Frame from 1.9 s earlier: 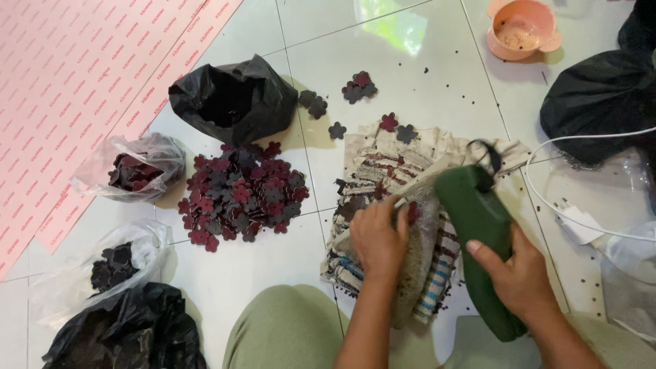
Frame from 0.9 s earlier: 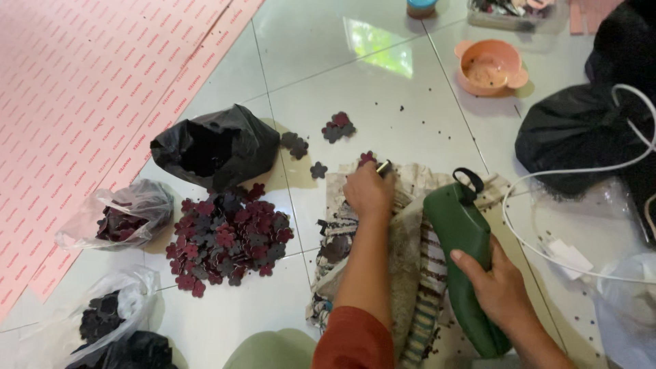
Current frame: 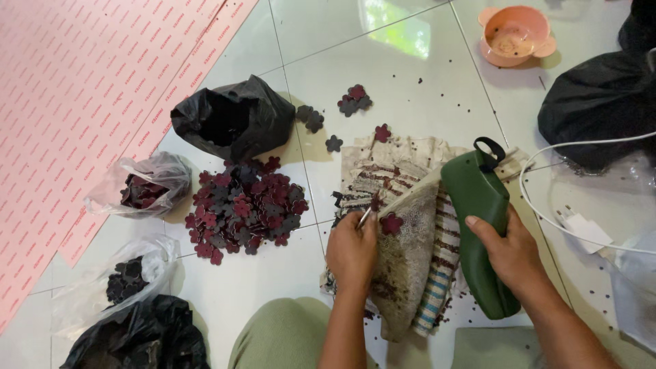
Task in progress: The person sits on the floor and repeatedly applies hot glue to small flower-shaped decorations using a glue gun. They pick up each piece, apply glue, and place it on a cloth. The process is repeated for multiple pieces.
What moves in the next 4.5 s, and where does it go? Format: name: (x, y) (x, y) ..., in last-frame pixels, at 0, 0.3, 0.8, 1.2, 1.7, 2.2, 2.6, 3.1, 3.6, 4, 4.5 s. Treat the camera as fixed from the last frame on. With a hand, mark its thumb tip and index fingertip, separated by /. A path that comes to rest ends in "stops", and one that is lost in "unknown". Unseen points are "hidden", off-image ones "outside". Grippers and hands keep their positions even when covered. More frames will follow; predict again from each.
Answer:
green plastic shoe last: (482, 231) (480, 230) (480, 229) (479, 229) (480, 228) (480, 228) (480, 228) (480, 227) (481, 226) (440, 241) (568, 235)
small metal hole punch: (365, 216) (355, 204) (379, 217) (385, 215) (389, 216) (374, 204) (383, 210) (389, 210) (407, 217) hidden hidden
maroon and grey flower cutout: (391, 223) (391, 223) (394, 223) (396, 223) (401, 224) (408, 219) (408, 219) (408, 219) hidden hidden hidden
left hand: (371, 218)/(366, 224) (364, 209)/(366, 200) (390, 224)/(374, 219) (391, 221)/(383, 208) (396, 225)/(393, 218) (378, 206)/(380, 194) (389, 214)/(388, 203) (397, 213)/(398, 205) (410, 222)/(412, 210) (408, 229)/(410, 220) (406, 224)/(409, 209)
right hand: (473, 221)/(486, 202) (472, 220)/(485, 203) (472, 219)/(483, 202) (473, 219)/(484, 202) (473, 219)/(485, 202) (474, 218)/(485, 202) (474, 217)/(484, 201) (475, 218)/(483, 203) (472, 225)/(502, 182) (429, 274)/(450, 214) (460, 289)/(471, 245)

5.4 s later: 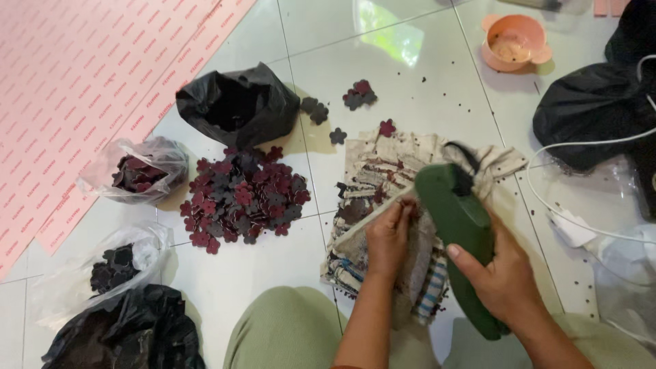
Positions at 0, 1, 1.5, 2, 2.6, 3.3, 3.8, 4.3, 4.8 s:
green plastic shoe last: (461, 244) (487, 228) (486, 229) (485, 225) (485, 226) (485, 225) (485, 225) (487, 223) (432, 247)
small metal hole punch: (403, 206) (404, 215) (345, 155) (387, 116) (412, 221) (387, 209) (392, 208) (411, 209) hidden
maroon and grey flower cutout: (386, 128) (386, 128) (386, 128) (386, 123) (407, 210) stops
left hand: (408, 210)/(410, 206) (407, 218)/(401, 210) (351, 153)/(343, 148) (397, 113)/(383, 115) (416, 223)/(413, 214) (390, 211)/(391, 201) (394, 210)/(396, 202) (407, 218)/(412, 200) (408, 225)/(411, 211)
right hand: (454, 247)/(479, 201) (478, 218)/(496, 200) (474, 216)/(496, 196) (474, 211)/(498, 189) (473, 216)/(497, 189) (472, 216)/(495, 193) (473, 217)/(497, 191) (472, 220)/(507, 181) (432, 259)/(449, 203)

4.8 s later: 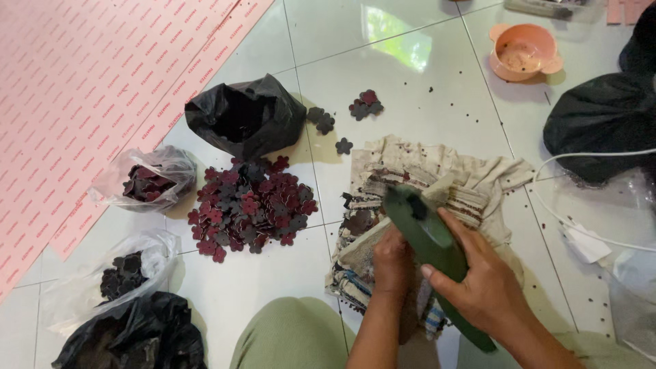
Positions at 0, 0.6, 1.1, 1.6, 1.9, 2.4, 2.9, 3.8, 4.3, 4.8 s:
green plastic shoe last: (436, 261) (430, 252) (548, 283) (462, 279) (465, 284) (484, 246) (483, 240) (486, 233) stops
small metal hole punch: hidden hidden hidden (404, 218) (354, 219) (402, 225) (331, 158) (413, 198) (417, 245) (395, 216)
maroon and grey flower cutout: (343, 146) (343, 146) (343, 146) (343, 146) (343, 146) (343, 146) (343, 146) (384, 190) (416, 224) (416, 224)
left hand: (412, 237)/(415, 224) (405, 231)/(410, 216) (407, 230)/(408, 211) (407, 225)/(405, 211) (369, 222)/(371, 211) (402, 232)/(400, 219) (333, 158)/(326, 150) (404, 198)/(410, 189) (415, 247)/(415, 237) (400, 220)/(400, 211)
right hand: (435, 274)/(453, 217) (433, 278)/(442, 229) (454, 298)/(488, 241) (445, 283)/(468, 227) (451, 284)/(466, 233) (475, 236)/(497, 212) (477, 230)/(495, 215) (479, 225)/(493, 207) (480, 225)/(495, 203) (478, 224)/(496, 202)

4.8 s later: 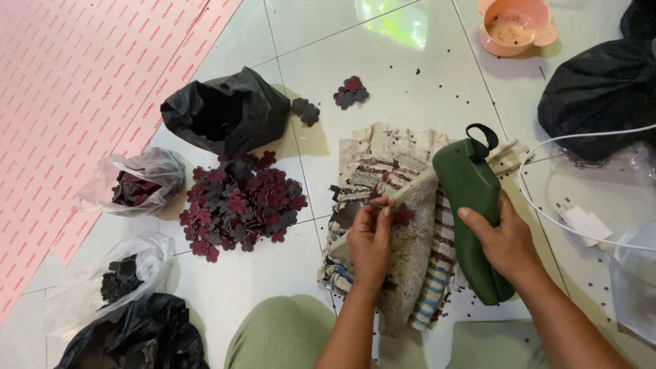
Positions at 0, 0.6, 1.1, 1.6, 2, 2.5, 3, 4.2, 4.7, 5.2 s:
green plastic shoe last: (473, 218) (472, 217) (477, 224) (426, 247) (563, 253) (501, 238) (457, 257) (482, 214) (481, 213) (483, 197)
small metal hole punch: (381, 206) (385, 207) (404, 213) hidden hidden hidden (396, 209) (393, 214) (391, 207) (302, 114)
left hand: (386, 210)/(386, 201) (394, 213)/(393, 207) (403, 219)/(401, 207) (401, 229)/(403, 213) (401, 215)/(401, 200) (401, 218)/(403, 202) (400, 215)/(396, 203) (404, 224)/(391, 214) (388, 214)/(387, 204) (302, 115)/(303, 112)
right hand: (464, 211)/(485, 186) (463, 211)/(484, 184) (474, 238)/(505, 186) (417, 256)/(438, 195) (457, 280)/(486, 227) (481, 276)/(518, 214) (443, 262)/(475, 215) (475, 206)/(487, 191) (465, 200)/(492, 186) (465, 192)/(494, 175)

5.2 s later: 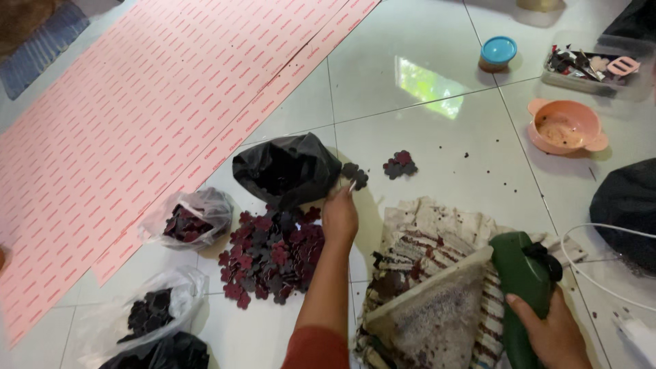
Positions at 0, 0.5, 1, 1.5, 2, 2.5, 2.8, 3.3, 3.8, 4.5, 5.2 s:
small metal hole punch: (351, 187) (367, 189) (382, 192) (386, 234) (399, 242) (410, 251) (402, 251) (443, 291) (421, 284) (426, 290) (435, 294)
maroon and grey flower cutout: (350, 170) (354, 166) (383, 203) (412, 248) (416, 251) (414, 255) (413, 255) (446, 288) (449, 299) stops
maroon and grey flower cutout: (359, 179) (358, 172) (385, 203) (420, 249) stops
left hand: (351, 188)/(351, 184) (367, 178)/(352, 160) (397, 211)/(383, 203) (402, 240)/(390, 242) (411, 246)/(403, 242) (421, 265)/(411, 248) (411, 255)/(405, 252) (443, 297)/(443, 286) (422, 289)/(425, 280) (431, 293)/(432, 285) (443, 299)/(445, 292)

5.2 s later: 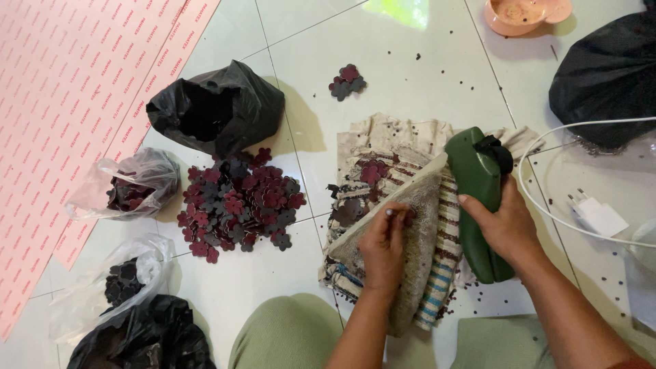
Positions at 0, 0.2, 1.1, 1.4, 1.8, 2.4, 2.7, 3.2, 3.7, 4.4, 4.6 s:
green plastic shoe last: (480, 203) (480, 204) (436, 256) (578, 261) (476, 244) (471, 261) (460, 269) (492, 233) (488, 231) stops
small metal hole punch: (393, 213) (412, 215) hidden hidden hidden (403, 208) (384, 201) (403, 216) (356, 168) (406, 213) (401, 227)
maroon and grey flower cutout: hidden hidden hidden hidden hidden hidden hidden hidden (367, 169) (403, 209) (405, 213)
left hand: (401, 217)/(402, 209) (408, 225)/(413, 209) (409, 228)/(414, 217) (411, 221)/(411, 203) (411, 223)/(409, 204) (402, 213)/(402, 202) (392, 208)/(395, 198) (408, 221)/(402, 209) (367, 173)/(354, 164) (405, 217)/(404, 205) (401, 230)/(400, 215)
right hand: (463, 199)/(496, 175) (458, 202)/(495, 175) (429, 265)/(453, 202) (457, 293)/(483, 229) (469, 275)/(501, 215) (454, 268)/(488, 212) (444, 280)/(471, 222) (479, 223)/(503, 198) (470, 221)/(501, 191) stops

